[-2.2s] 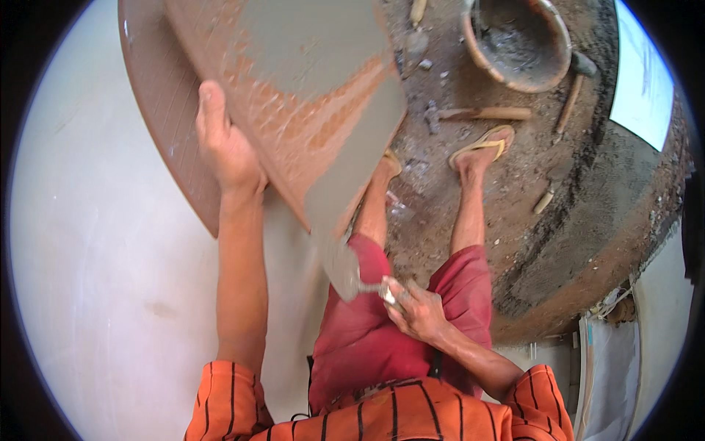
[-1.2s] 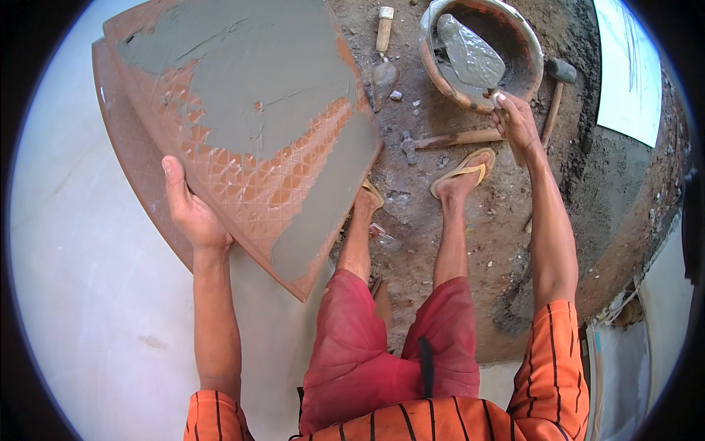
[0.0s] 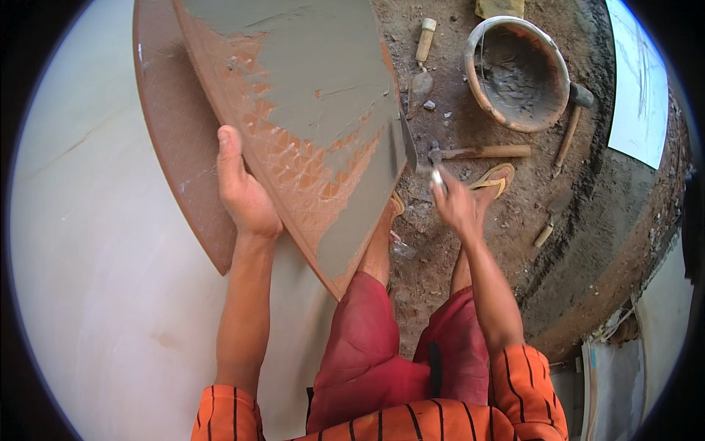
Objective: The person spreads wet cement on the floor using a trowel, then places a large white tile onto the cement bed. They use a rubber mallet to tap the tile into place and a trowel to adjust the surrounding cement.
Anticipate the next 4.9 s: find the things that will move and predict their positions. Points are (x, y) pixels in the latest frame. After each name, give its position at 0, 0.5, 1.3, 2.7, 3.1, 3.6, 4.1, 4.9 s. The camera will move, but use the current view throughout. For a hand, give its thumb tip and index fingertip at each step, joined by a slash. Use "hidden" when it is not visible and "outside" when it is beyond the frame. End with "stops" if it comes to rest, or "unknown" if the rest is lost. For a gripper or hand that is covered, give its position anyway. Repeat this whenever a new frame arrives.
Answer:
large white marble-pattern tile: (308, 110) (313, 112) (310, 114) (319, 106) (310, 109) (314, 110) (556, 124) (574, 218)
cement-coated trowel with wooden handle: (419, 160) (359, 199) (398, 147) (505, 157) (529, 90) stops
left hand: (222, 129)/(251, 103) (211, 134)/(255, 103) (205, 139)/(258, 104) (211, 133)/(268, 96) outside (164, 12)/outside outside/(346, 4) (520, 210)/(512, 195)
right hand: (435, 187)/(439, 171) (399, 231)/(398, 198) (408, 162)/(410, 136) (505, 187)/(516, 164) (465, 185)/(476, 166) (415, 171)/(414, 165) (559, 271)/(566, 268) (615, 285)/(616, 284)

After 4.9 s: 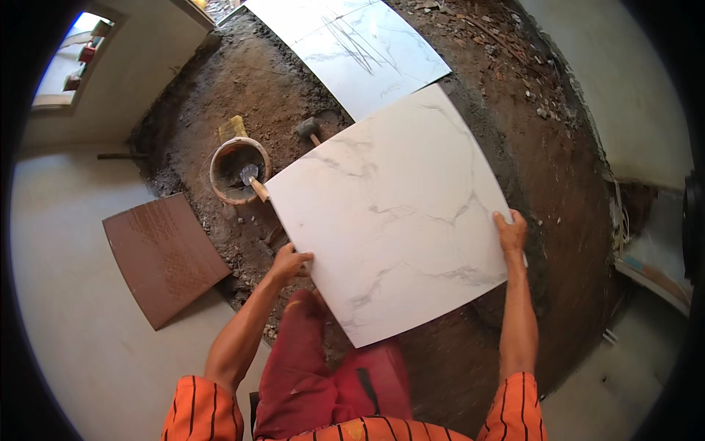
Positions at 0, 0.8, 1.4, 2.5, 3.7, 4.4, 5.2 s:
large white marble-pattern tile: (399, 215) (433, 166) (434, 153) stops
left hand: (313, 255)/(310, 249) (385, 188)/(380, 186) (394, 176)/(389, 176) (387, 167)/(388, 172) (359, 169)/(348, 174) (331, 150)/(328, 147) (413, 118)/(411, 100)
right hand: (496, 214)/(505, 211) (508, 158)/(509, 161) (497, 135)/(498, 139) (497, 130)/(500, 137) (501, 150)/(509, 144) (398, 230)/(400, 221) (451, 225)/(454, 222)

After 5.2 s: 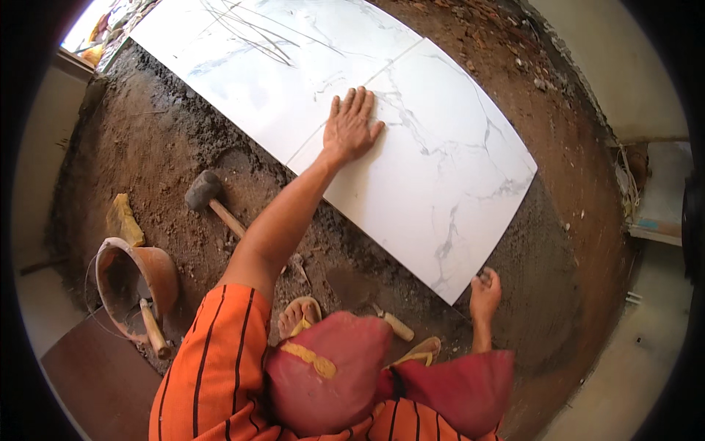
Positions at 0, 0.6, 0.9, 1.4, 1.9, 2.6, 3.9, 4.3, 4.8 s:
rubber mallet with wooden handle: (221, 211) (221, 211) (226, 220) (354, 188) (555, 145) (460, 100) (506, 97) (484, 88) (440, 109)
left hand: (379, 122)/(367, 92) (230, 209)/(217, 208) (238, 213)/(228, 218) (374, 213)/(367, 195) (366, 136)/(348, 105) (376, 133)/(360, 101) (363, 140)/(349, 100) (361, 146)/(344, 104) (367, 141)/(351, 100)
right hand: (476, 280)/(479, 272) (416, 339)/(415, 326) (419, 314)/(420, 297) (385, 263)/(395, 229) (526, 173)/(503, 166) (449, 135)/(455, 136) (489, 133)/(470, 126) (460, 110)/(453, 115) (439, 123)/(444, 129)

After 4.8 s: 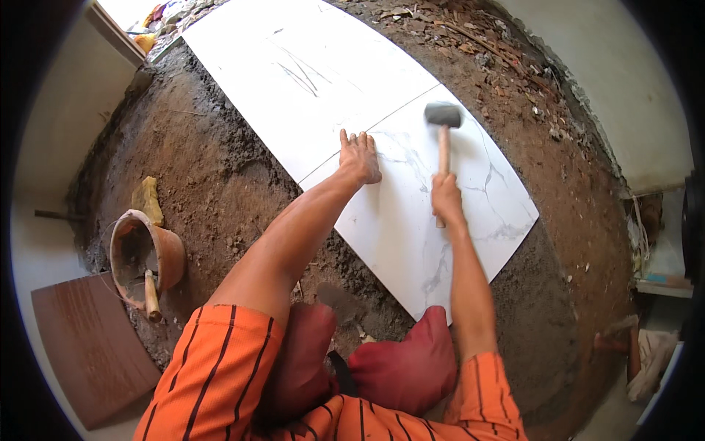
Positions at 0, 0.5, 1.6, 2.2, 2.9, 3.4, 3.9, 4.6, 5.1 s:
rubber mallet with wooden handle: (444, 152) (491, 143) (461, 145) (428, 175) (432, 162) (477, 159) (440, 220) (492, 295) (450, 282)
left hand: (374, 175)/(366, 136) (367, 180)/(359, 140) (375, 176)/(367, 138) (333, 165)/(359, 138) (334, 166)/(359, 139) (330, 167)/(353, 136) (334, 161)/(358, 133) (370, 203)/(378, 151) (362, 196)/(374, 150)
right hand: (441, 165)/(447, 172) (460, 173)/(472, 174) (440, 165)/(445, 168) (417, 216)/(412, 222) (424, 208)/(435, 204) (432, 211)/(439, 201) (437, 264)/(443, 260) (457, 316)/(465, 307) (448, 327)/(460, 317)

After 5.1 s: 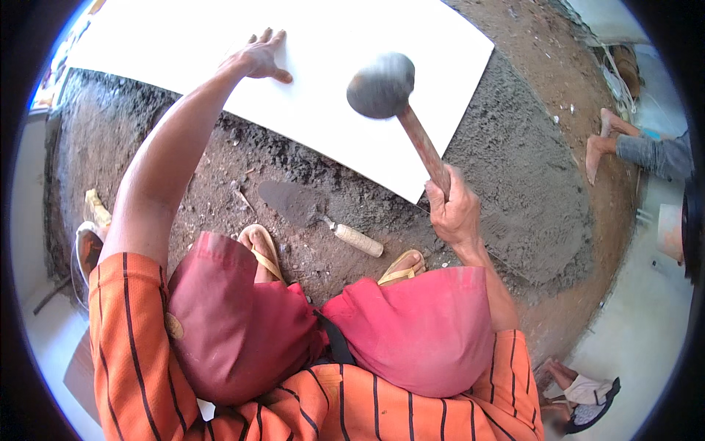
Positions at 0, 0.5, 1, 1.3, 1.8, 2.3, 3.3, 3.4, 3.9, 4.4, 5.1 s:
rubber mallet with wooden handle: (410, 127) (437, 4) outside outside outside (640, 270) (592, 384) (591, 384) (602, 321) (492, 15) outside
left hand: (282, 79)/(278, 31) (298, 77)/(279, 30) (304, 78)/(277, 34) (304, 84)/(279, 32) (306, 79)/(287, 33) (279, 71)/(266, 37) (270, 69)/(264, 41) (269, 71)/(265, 43) (294, 74)/(276, 32) (312, 73)/(290, 37) (329, 20)/outside
right hand: (427, 182)/(439, 168) (404, 53)/(401, 53) (399, 10)/(381, 22) (378, 16)/(363, 30) (450, 20)/(426, 30) (634, 278)/(624, 246) (590, 389)/(597, 373) (590, 387)/(597, 371) (607, 319)/(603, 302) (491, 19)/(472, 29) outside

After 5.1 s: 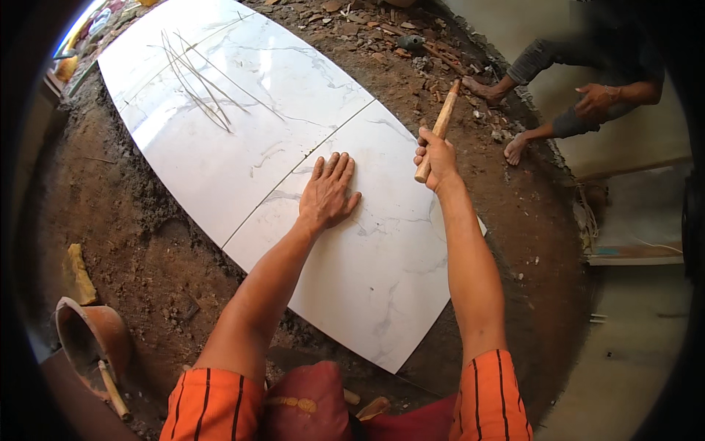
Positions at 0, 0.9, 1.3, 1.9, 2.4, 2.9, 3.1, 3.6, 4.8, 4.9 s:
rubber mallet with wooden handle: (438, 130) (470, 91) hidden hidden hidden hidden hidden hidden (524, 143) (524, 143)
pointed trowel with pale handle: (350, 397) (350, 397) (350, 397) (334, 379) (417, 380) (448, 375) (435, 355) (459, 343) (479, 290) (478, 288)
left hand: (356, 192)/(350, 159) (352, 191)/(346, 157) (346, 181)/(339, 152) (287, 228)/(294, 194) (284, 244)/(290, 191) (284, 248)/(291, 193) (287, 252)/(293, 195) (284, 250)/(289, 191) stops
right hand: (421, 129)/(423, 135) (433, 106)/(434, 114) (371, 344)/(371, 332) (344, 389)/(344, 374) (407, 380)/(400, 375) (438, 368)/(430, 366) (426, 350)/(419, 345) (449, 338)/(441, 333) (472, 281)/(463, 283) (472, 275)/(463, 278)

